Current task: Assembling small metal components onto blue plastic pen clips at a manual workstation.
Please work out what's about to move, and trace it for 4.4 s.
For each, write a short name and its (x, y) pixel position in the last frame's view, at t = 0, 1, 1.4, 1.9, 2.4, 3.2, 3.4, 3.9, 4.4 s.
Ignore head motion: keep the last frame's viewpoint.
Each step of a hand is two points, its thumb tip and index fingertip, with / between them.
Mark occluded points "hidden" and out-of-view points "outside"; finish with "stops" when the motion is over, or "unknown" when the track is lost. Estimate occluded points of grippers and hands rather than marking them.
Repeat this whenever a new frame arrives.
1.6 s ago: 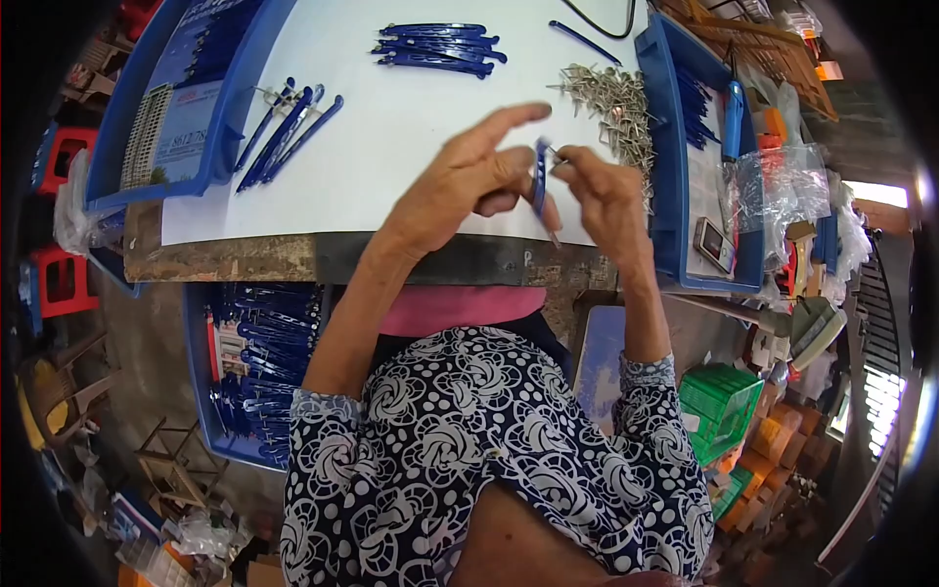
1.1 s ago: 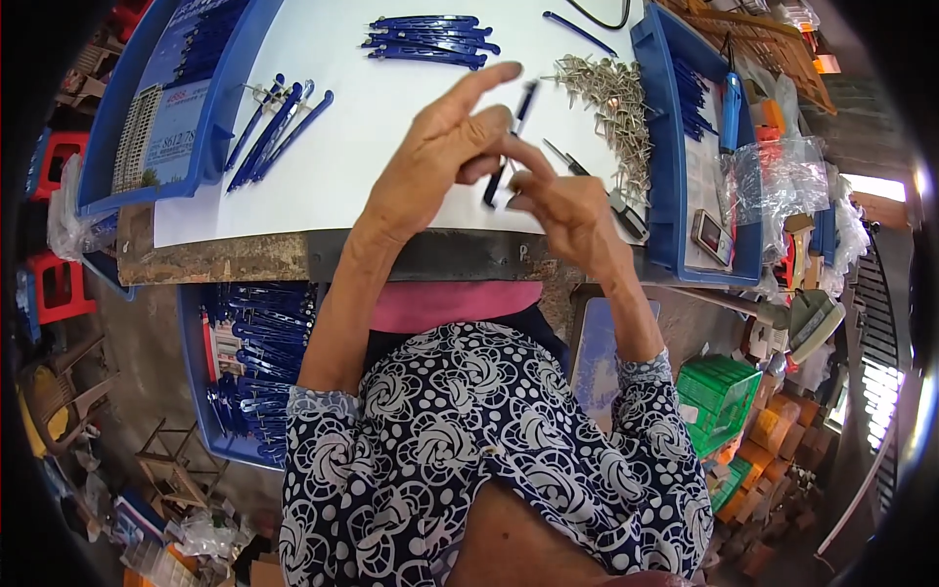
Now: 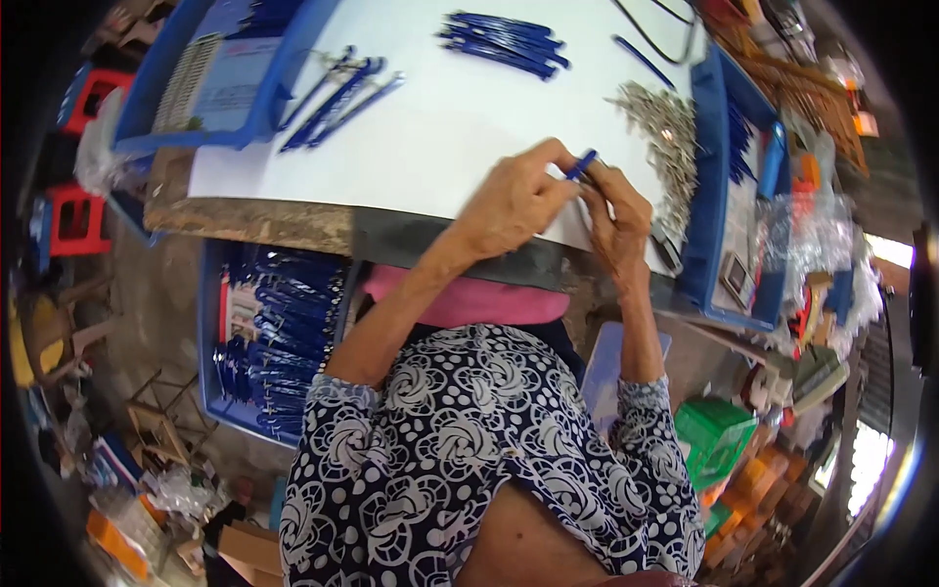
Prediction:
blue plastic pen clip: (572, 172) (375, 107) (378, 105) (393, 91) (389, 100) stops
blue plastic pen clip: (499, 59) (499, 59) (499, 59) (499, 59) (501, 60) (508, 63) (535, 86) (533, 117) (537, 152)
small metal spring component: hidden hidden hidden hidden hidden hidden hidden (593, 120) (582, 143)
left hand: (574, 186)/(568, 184) (401, 107)/(396, 96) (401, 103)/(395, 91) (402, 89)/(397, 75) (504, 68)/(513, 55) (521, 81)/(525, 67) (537, 88)/(541, 79) (543, 91)/(559, 99) (537, 116)/(560, 128)
right hand: (582, 186)/(584, 163) (518, 178)/(517, 156) (512, 180)/(511, 158) (508, 183)/(508, 159) (506, 182)/(506, 161) (618, 113)/(615, 91) (617, 122)/(614, 106) (599, 131)/(601, 125) (583, 161)/(571, 148)

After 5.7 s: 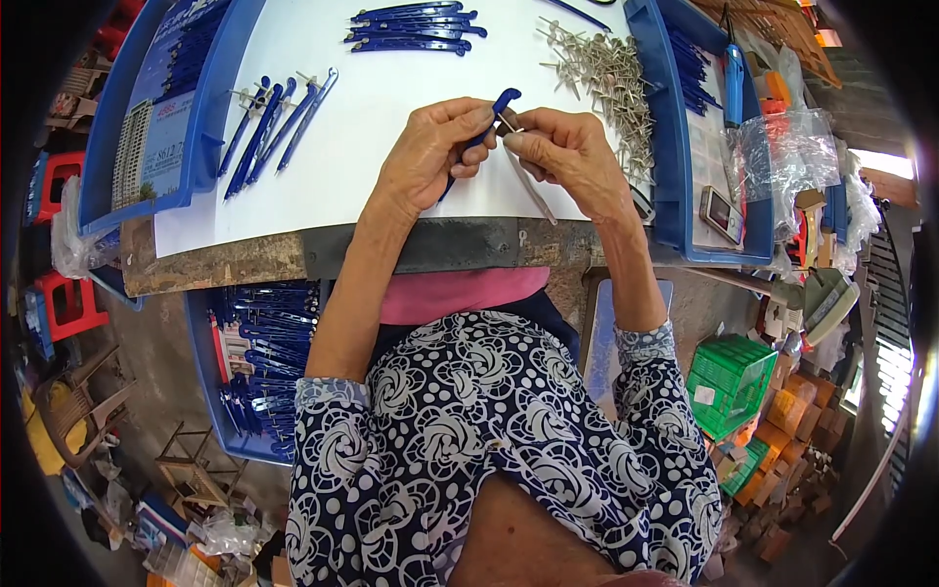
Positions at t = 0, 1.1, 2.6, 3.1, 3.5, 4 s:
blue plastic pen clip: (477, 138) (481, 132) (487, 133) (479, 129) (478, 124) (473, 115)
left hand: (486, 111)/(501, 115) (508, 131)/(509, 117) (503, 133)/(510, 119) (497, 127)/(501, 116) (495, 125)/(501, 109) (496, 117)/(500, 106)
right hand: (508, 138)/(502, 134) (519, 144)/(508, 135) (505, 146)/(504, 146) (501, 142)/(501, 138) (499, 138)/(501, 138) (490, 131)/(501, 122)

